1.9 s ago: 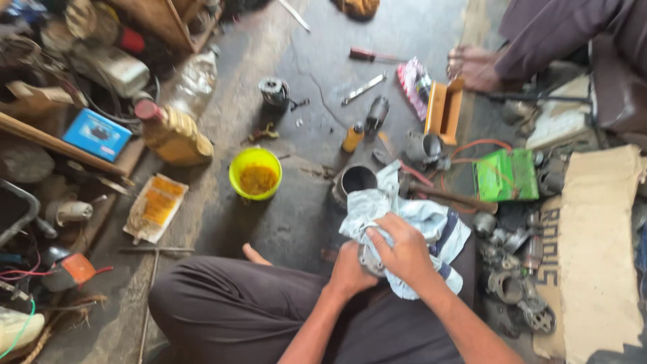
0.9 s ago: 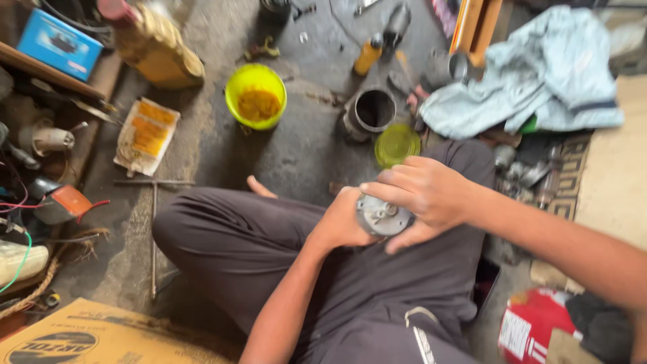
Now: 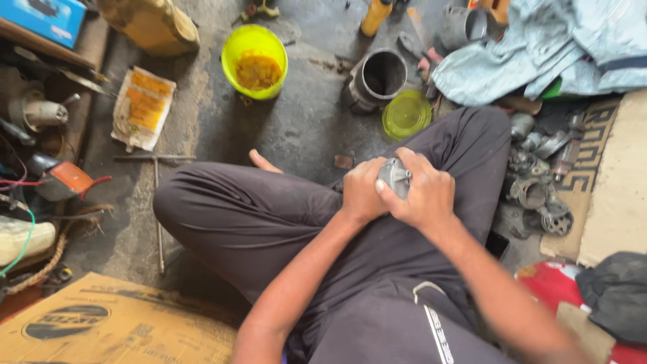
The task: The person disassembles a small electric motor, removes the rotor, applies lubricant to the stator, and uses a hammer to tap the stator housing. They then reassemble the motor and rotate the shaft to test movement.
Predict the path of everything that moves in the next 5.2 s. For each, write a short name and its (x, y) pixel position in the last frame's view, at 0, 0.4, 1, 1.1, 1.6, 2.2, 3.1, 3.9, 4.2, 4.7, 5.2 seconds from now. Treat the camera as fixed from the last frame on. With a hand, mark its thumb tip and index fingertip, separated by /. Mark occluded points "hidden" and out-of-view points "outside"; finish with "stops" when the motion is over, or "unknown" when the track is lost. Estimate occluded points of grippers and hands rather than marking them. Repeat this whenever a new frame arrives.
motor rotor with grey end cap: (390, 181) (394, 194) (391, 178) (392, 181) (389, 191) (391, 186) (386, 184) (396, 198) (391, 173) (383, 185) (399, 181)
left hand: (401, 183)/(390, 164) (394, 209)/(399, 185) (403, 181)/(392, 171) (404, 186)/(393, 176) (397, 201)/(394, 175) (400, 202)/(394, 176) (395, 202)/(395, 174) (399, 210)/(398, 185) (407, 180)/(395, 164) (400, 204)/(395, 184) (404, 197)/(401, 175)
right hand: (378, 183)/(398, 152) (393, 230)/(383, 177) (380, 169)/(411, 160) (383, 173)/(419, 164) (390, 215)/(381, 171) (372, 212)/(401, 163) (382, 207)/(377, 155) (397, 221)/(381, 178) (378, 174)/(414, 162) (387, 211)/(379, 188) (387, 193)/(409, 159)

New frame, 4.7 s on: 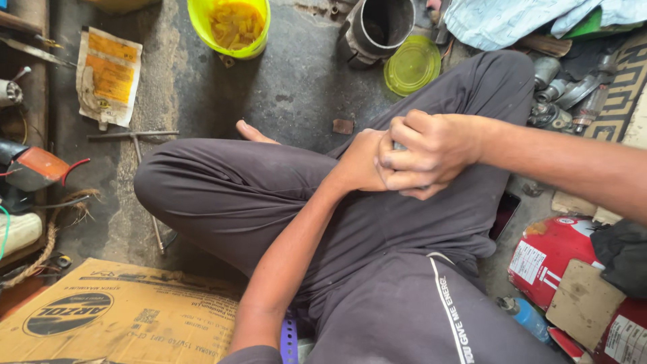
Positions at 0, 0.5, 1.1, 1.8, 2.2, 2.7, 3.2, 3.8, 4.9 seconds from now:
motor rotor with grey end cap: (397, 155) (416, 150) (407, 146) (401, 163) (418, 167) (533, 116) (393, 87) (338, 109) (357, 96)
left hand: (415, 174)/(410, 151) (420, 165)/(417, 140) (420, 156)/(414, 134) (417, 175)/(412, 160) (427, 184)/(417, 158) (481, 177)/(390, 85) (427, 92)/(410, 78) (338, 78)/(336, 70) (356, 76)/(350, 64)
right hand: (402, 187)/(393, 163) (403, 168)/(428, 124) (405, 143)/(419, 125) (412, 170)/(403, 172) (410, 189)/(426, 146) (579, 196)/(641, 110) (465, 128)/(443, 89) (348, 162)/(393, 106) (381, 108)/(378, 104)

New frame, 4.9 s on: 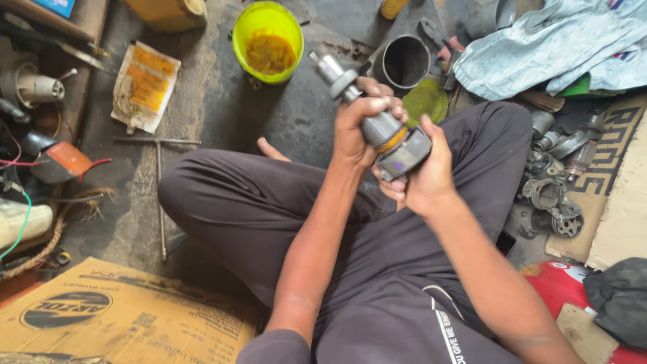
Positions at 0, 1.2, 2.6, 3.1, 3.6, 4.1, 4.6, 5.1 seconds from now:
motor rotor with grey end cap: (376, 121) (366, 126) (378, 105) (385, 137) (377, 165) (367, 148) (378, 154) (351, 128)
hammer with wooden handle: (536, 99) (498, 83) (538, 208) (554, 284) (490, 237) (551, 212) (485, 209) (463, 243)
left hand: (378, 104)/(374, 94) (336, 93)/(348, 99) (342, 94)/(363, 80) (353, 109)/(377, 103) (391, 115)/(403, 121) (354, 109)/(378, 112) (364, 111)/(386, 116) (336, 105)/(337, 108)
right hand: (397, 133)/(392, 132) (467, 85)/(474, 61) (524, 215)/(504, 196) (521, 284)/(521, 255) (465, 219)/(472, 209) (564, 221)/(503, 207) (503, 194)/(474, 219) (455, 235)/(465, 206)

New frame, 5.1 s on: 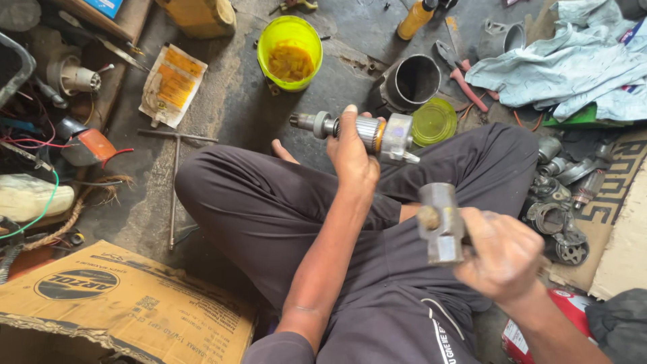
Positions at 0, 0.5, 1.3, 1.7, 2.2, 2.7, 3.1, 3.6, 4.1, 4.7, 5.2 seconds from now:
motor rotor with grey end cap: (362, 131) (371, 131) (390, 151) (387, 152) (390, 150) (390, 148) (393, 154) (393, 150) (396, 153) (411, 159) (410, 159)
hammer with wooden handle: (460, 235) (445, 200) (507, 82) stops
left hand: (350, 109)/(350, 112) (365, 108)/(363, 112) (372, 128)/(383, 131) (390, 140)/(384, 133) (393, 135)/(387, 128) (389, 134)/(384, 129) (393, 139)/(388, 135) (394, 135)/(389, 130) (398, 139)/(391, 135) (398, 139)/(404, 144) (405, 171)/(413, 137)
right hand: (454, 235)/(466, 208) (445, 209)/(448, 193) (448, 169)/(464, 115) (398, 181)/(426, 144) (408, 192)/(439, 158) (405, 177)/(433, 149) (401, 178)/(431, 145) (412, 191)/(440, 148) (401, 177)/(425, 150) (396, 174)/(438, 148) (411, 185)/(406, 137)

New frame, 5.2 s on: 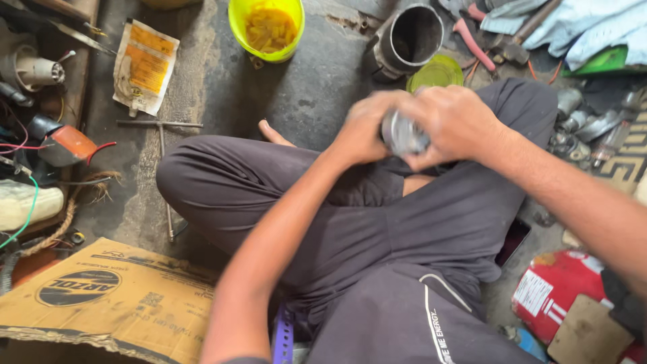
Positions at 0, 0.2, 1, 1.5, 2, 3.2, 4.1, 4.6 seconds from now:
motor rotor with grey end cap: (402, 131) (416, 131) (413, 128) (378, 129) (362, 120) (396, 101) (381, 147) (372, 110)
left hand: (398, 144)/(405, 105) (407, 139)/(411, 123) (418, 139)/(417, 115) (402, 149)/(400, 121) (391, 127)/(387, 110) (401, 104)/(391, 89) (394, 156)/(399, 140) (397, 108)/(392, 95)
right hand: (405, 161)/(396, 107) (423, 157)/(405, 128) (397, 134)/(411, 109) (390, 156)/(385, 144) (353, 129)/(353, 108) (380, 95)/(395, 83) (388, 177)/(379, 165) (356, 111)/(368, 92)

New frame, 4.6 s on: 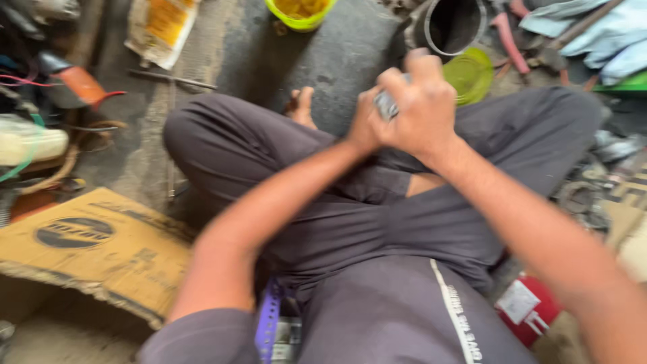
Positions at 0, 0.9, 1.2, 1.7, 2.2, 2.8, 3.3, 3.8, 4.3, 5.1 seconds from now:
motor rotor with grey end cap: (386, 105) (415, 125) (422, 140) (423, 131) (420, 136) (417, 144) (419, 115) (419, 120) (419, 107) (417, 113)
left hand: (411, 108)/(407, 95) (424, 141)/(427, 108) (422, 151)/(431, 127) (421, 142)/(429, 120) (421, 143)/(430, 120) (419, 161)/(432, 134) (421, 129)/(427, 101) (419, 130)/(423, 107) (426, 123)/(426, 88) (421, 121)/(427, 99)
right hand: (371, 102)/(386, 85) (414, 149)/(445, 102) (419, 164)/(445, 115) (419, 151)/(451, 125) (421, 132)/(449, 134) (408, 165)/(451, 134) (409, 152)/(428, 71) (449, 143)/(410, 100) (409, 137)/(452, 92) (445, 144)/(392, 96)

